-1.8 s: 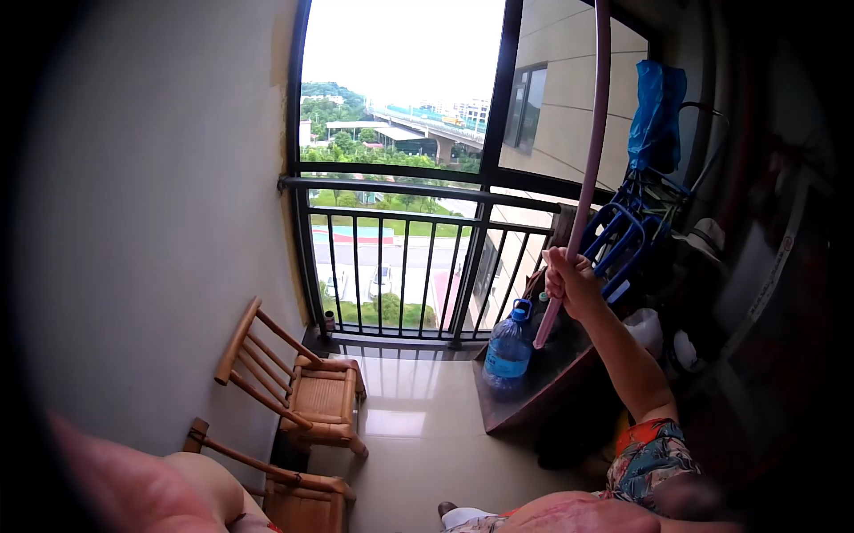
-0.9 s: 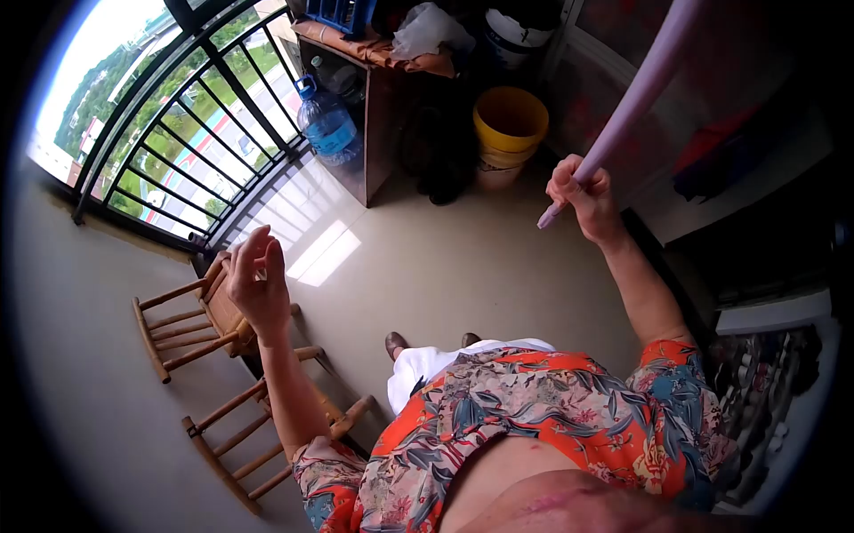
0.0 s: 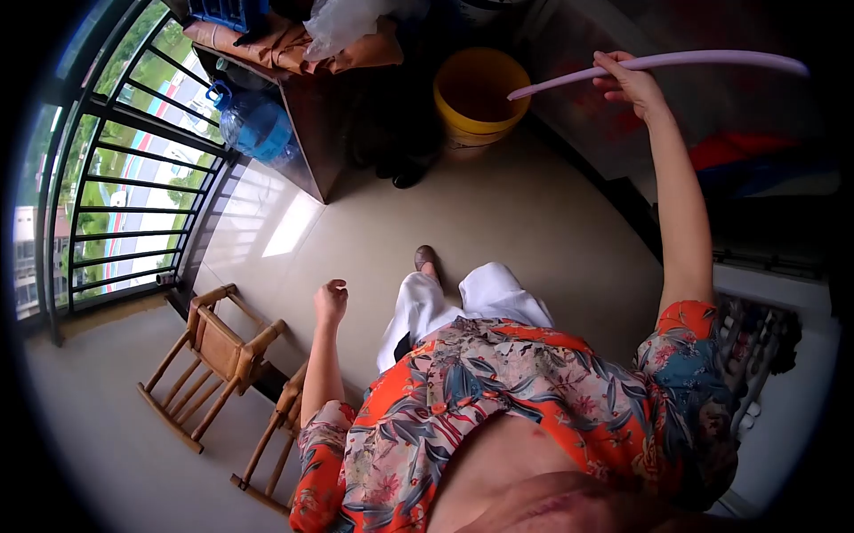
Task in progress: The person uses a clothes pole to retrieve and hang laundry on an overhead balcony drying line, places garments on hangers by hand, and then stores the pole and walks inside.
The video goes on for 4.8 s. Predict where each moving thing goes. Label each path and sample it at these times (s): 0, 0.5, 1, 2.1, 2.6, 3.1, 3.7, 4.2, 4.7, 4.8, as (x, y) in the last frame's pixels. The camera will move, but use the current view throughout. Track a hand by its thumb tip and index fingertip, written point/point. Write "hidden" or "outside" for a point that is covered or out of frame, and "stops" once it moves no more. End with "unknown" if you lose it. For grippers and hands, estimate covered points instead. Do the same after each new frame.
pink clothes pole: (667, 60) (624, 54) (597, 17) (596, 116) hidden hidden hidden hidden hidden hidden
left hand: (342, 289)/(343, 282) (366, 295)/(366, 285) (448, 280)/(445, 274) (439, 348)/(438, 345) (443, 366)/(440, 363) (434, 375)/(433, 372) (399, 381)/(400, 377) (359, 438)/(359, 434) (345, 450)/(345, 447) (338, 446)/(339, 444)
right hand: (597, 53)/(600, 61) (574, 69)/(574, 69) (555, 54)/(555, 61) (510, 223)/(510, 219) (522, 226)/(522, 226) (446, 226)/(447, 222) (337, 252)/(342, 245) (229, 394)/(230, 388) (244, 388)/(246, 381) (243, 384)/(245, 377)

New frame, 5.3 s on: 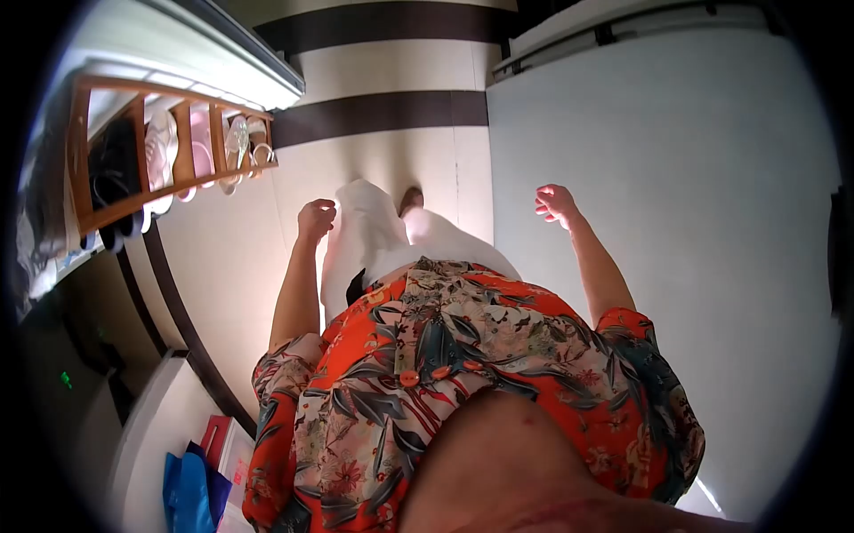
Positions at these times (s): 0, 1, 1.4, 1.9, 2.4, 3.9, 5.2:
left hand: (330, 211)/(331, 206) (313, 220)/(315, 217) (312, 225)/(312, 220) (284, 216)/(284, 213) (319, 189)/(318, 184) unknown
right hand: (535, 193)/(534, 193) (511, 230)/(509, 231) (509, 183)/(507, 183) (506, 218)/(505, 219) (501, 217)/(500, 218) outside outside

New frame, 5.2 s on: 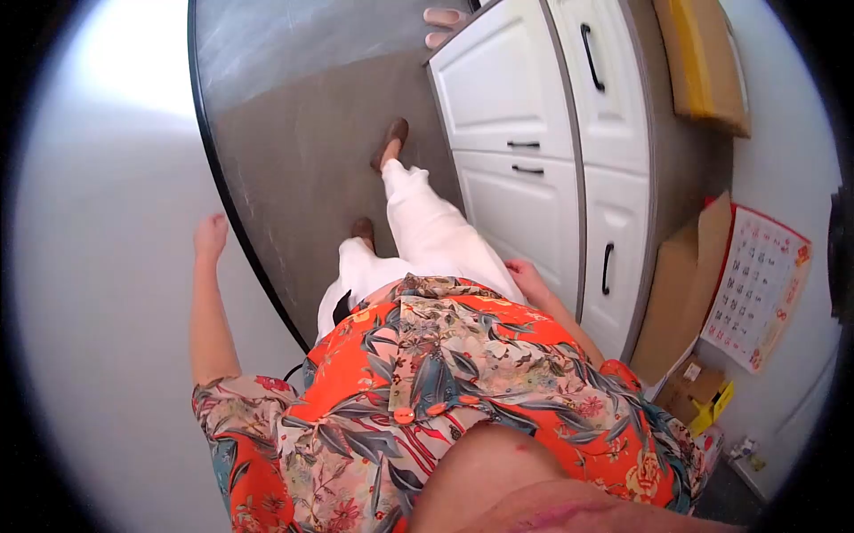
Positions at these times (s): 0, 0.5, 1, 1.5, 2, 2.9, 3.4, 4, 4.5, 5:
left hand: (227, 224)/(228, 222) (266, 174)/(267, 173) (260, 152)/(262, 149) (299, 148)/(300, 145) (283, 171)/(284, 169) (287, 144)/(289, 141) (271, 154)/(274, 151) (297, 123)/(298, 120) (293, 153)/(295, 150) (338, 77)/(344, 69)
right hand: (501, 269)/(497, 267) (478, 186)/(474, 189) (479, 184)/(478, 184) (478, 175)/(476, 179) (472, 164)/(469, 165) (485, 142)/(480, 145) (486, 160)/(483, 163) (500, 186)/(499, 189) (495, 151)/(491, 153) (492, 188)/(490, 193)

